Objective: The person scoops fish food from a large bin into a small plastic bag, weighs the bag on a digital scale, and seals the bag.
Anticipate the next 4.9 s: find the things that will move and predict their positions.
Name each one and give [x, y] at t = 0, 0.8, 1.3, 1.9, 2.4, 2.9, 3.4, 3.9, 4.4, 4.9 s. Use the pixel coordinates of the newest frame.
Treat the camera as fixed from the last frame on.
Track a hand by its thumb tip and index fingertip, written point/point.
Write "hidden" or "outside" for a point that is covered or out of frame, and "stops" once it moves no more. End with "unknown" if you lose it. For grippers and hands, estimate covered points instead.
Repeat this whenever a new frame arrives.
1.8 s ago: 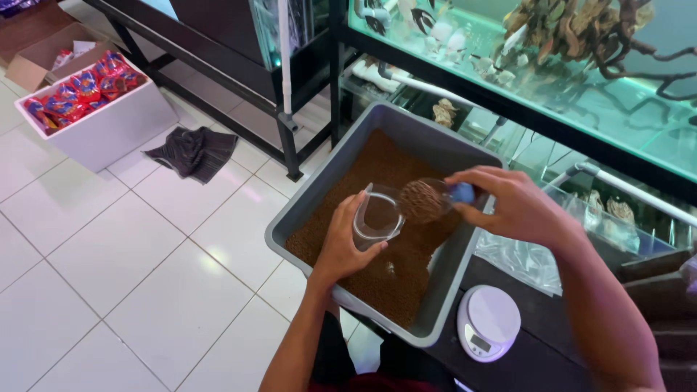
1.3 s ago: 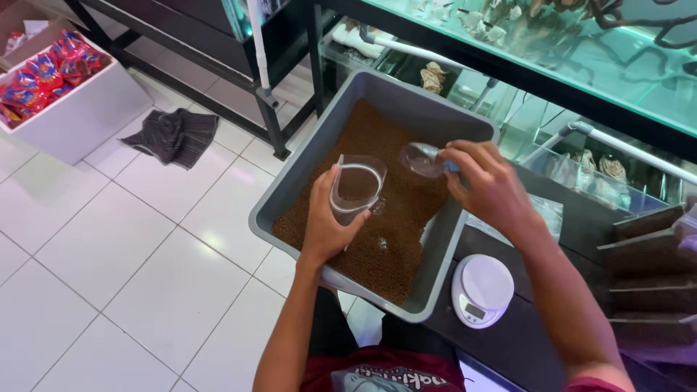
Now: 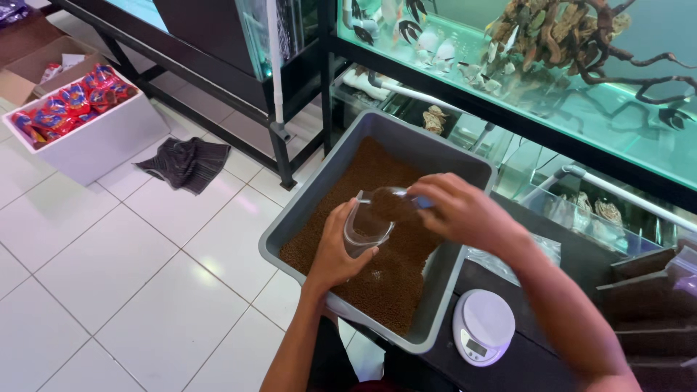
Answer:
cut-bottle scoop with blue cap: [400, 203] [380, 242] [399, 265] [385, 205] [422, 235] [406, 278] [432, 204] [399, 177] [381, 276] [415, 244]
left hand: [378, 252]/[354, 199] [370, 239]/[344, 192] [368, 233]/[341, 189] [376, 244]/[355, 194] [374, 244]/[350, 194] stops
right hand: [418, 214]/[408, 194] [403, 245]/[400, 247] [412, 265]/[399, 256] [408, 210]/[392, 192] [436, 229]/[421, 228] [415, 282]/[412, 277] [457, 211]/[446, 187] [423, 190]/[409, 175] [395, 277]/[392, 275] [431, 249]/[420, 235]

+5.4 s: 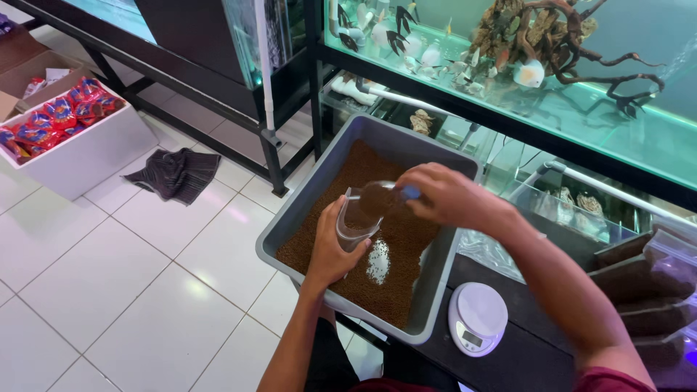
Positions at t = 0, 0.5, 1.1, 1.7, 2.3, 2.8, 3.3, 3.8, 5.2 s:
clear zip-top plastic bag: [358, 221] [358, 220] [350, 214] [356, 219] [345, 219] [338, 213] [354, 217] stops
cut-bottle scoop with blue cap: [389, 197] [395, 185] [386, 270] [399, 191] [386, 193] [372, 268] [417, 206] [379, 194] [408, 194]
left hand: [368, 244]/[343, 197] [367, 243]/[341, 197] [356, 233]/[328, 194] [368, 240]/[340, 194] [352, 233]/[324, 196] [347, 231]/[315, 193] [361, 235]/[333, 192] stops
right hand: [409, 204]/[396, 186] [416, 193]/[405, 178] [396, 274]/[384, 264] [421, 204]/[411, 181] [406, 199]/[400, 187] [386, 275]/[371, 269] [440, 208]/[429, 187] [404, 203]/[386, 193] [429, 201]/[419, 181]

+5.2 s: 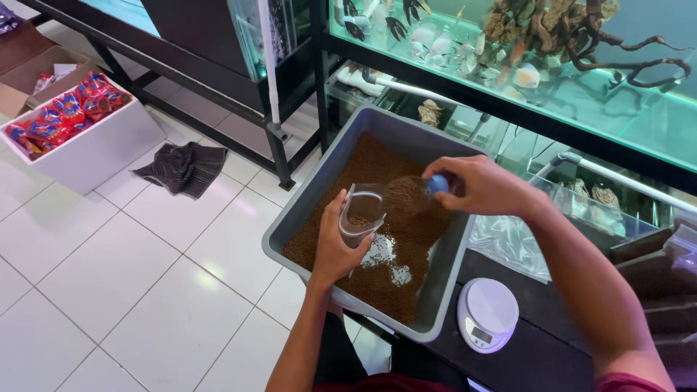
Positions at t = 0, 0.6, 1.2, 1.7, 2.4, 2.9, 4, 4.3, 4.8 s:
cut-bottle scoop with blue cap: [416, 191] [402, 193] [396, 278] [420, 205] [412, 166] [411, 265] [398, 190] [374, 201] [391, 233]
right hand: [439, 199]/[428, 177] [430, 201]/[415, 186] [411, 283]/[396, 276] [447, 211]/[434, 189] [432, 178]/[423, 171] [423, 267]/[416, 264] [422, 199]/[413, 183] [411, 206]/[390, 199] [404, 234]/[391, 228]

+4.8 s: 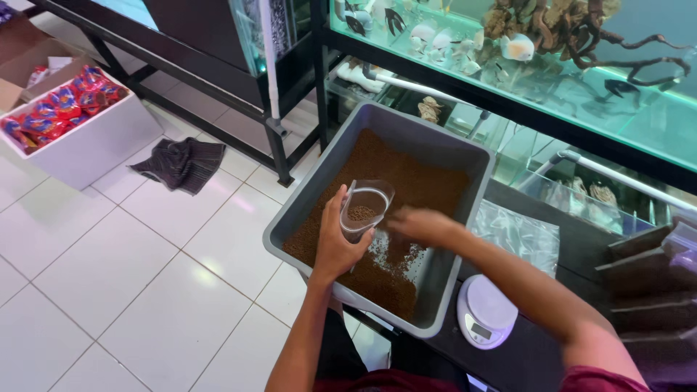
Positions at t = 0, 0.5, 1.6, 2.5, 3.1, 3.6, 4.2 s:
clear zip-top plastic bag: [365, 211] [363, 210] [365, 211] [365, 209] [364, 210] [365, 212] [336, 207]
cut-bottle scoop with blue cap: [393, 231] [395, 267] [407, 167] [408, 273] [408, 186] [387, 177] [368, 257]
left hand: [371, 233]/[343, 186] [369, 229]/[338, 183] [373, 233]/[340, 183] [373, 231]/[339, 183] [374, 232]/[341, 183] [372, 234]/[339, 185] [347, 223]/[297, 191]
right hand: [407, 232]/[393, 226] [411, 270]/[395, 260] [432, 180]/[420, 162] [425, 274]/[408, 266] [435, 194]/[424, 177] [423, 188]/[405, 172] [382, 258]/[374, 256]

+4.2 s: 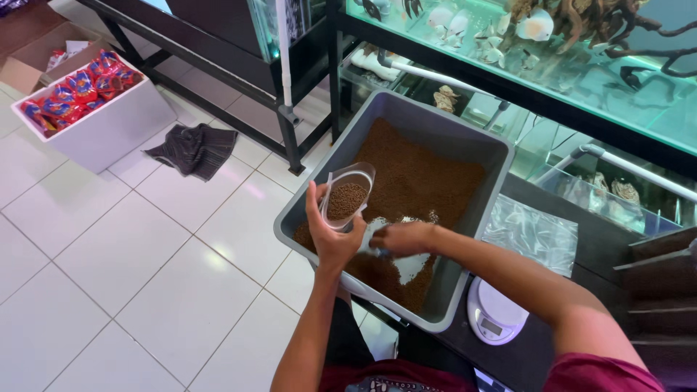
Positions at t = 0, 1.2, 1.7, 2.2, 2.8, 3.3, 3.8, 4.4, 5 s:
clear zip-top plastic bag: [346, 199] [376, 206] [379, 205] [377, 204] [402, 208] [466, 216] [652, 284] [623, 356] [610, 358]
cut-bottle scoop with blue cap: [377, 249] [414, 177] [420, 184] [406, 233] [405, 248] [405, 259] stops
left hand: [357, 216]/[308, 182] [386, 225]/[346, 173] [389, 228]/[348, 176] [396, 232]/[342, 174] [428, 247]/[352, 183] [461, 242]/[408, 176] [655, 322]/[607, 211] outside/[604, 301] outside/[612, 320]
right hand: [391, 251]/[382, 249] [442, 185]/[430, 168] [438, 203]/[432, 185] [422, 248]/[416, 225] [383, 259]/[426, 191] [448, 243]/[468, 213] [601, 298]/[638, 267] [582, 386]/[653, 361] [560, 386]/[615, 357]

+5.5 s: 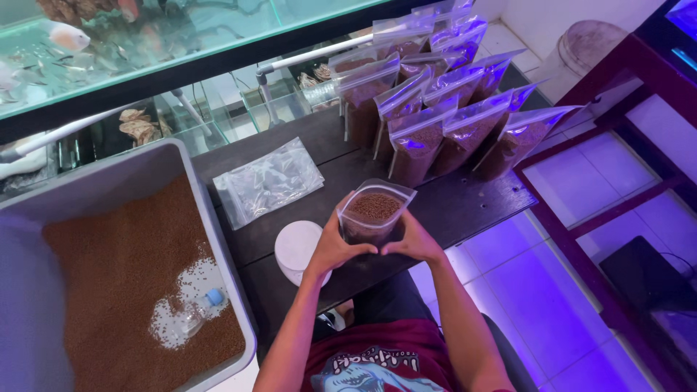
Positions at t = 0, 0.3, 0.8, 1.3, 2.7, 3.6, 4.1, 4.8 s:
clear zip-top plastic bag: [372, 215] [374, 211] [362, 192] [360, 195] [359, 194] [347, 191] [299, 214] [304, 216]
left hand: [380, 253]/[355, 193] [379, 244]/[360, 200] [372, 221]/[351, 190] [341, 225]/[312, 190] [352, 234]/[313, 178] [338, 229]/[314, 197] [300, 243]/[280, 225] [245, 262]/[250, 238]
right hand: [381, 254]/[384, 197] [377, 239]/[381, 195] [363, 225]/[368, 194] [366, 226]/[387, 192] [357, 240]/[375, 184] [348, 237]/[354, 201] [312, 254]/[313, 215] [340, 218]/[331, 211]

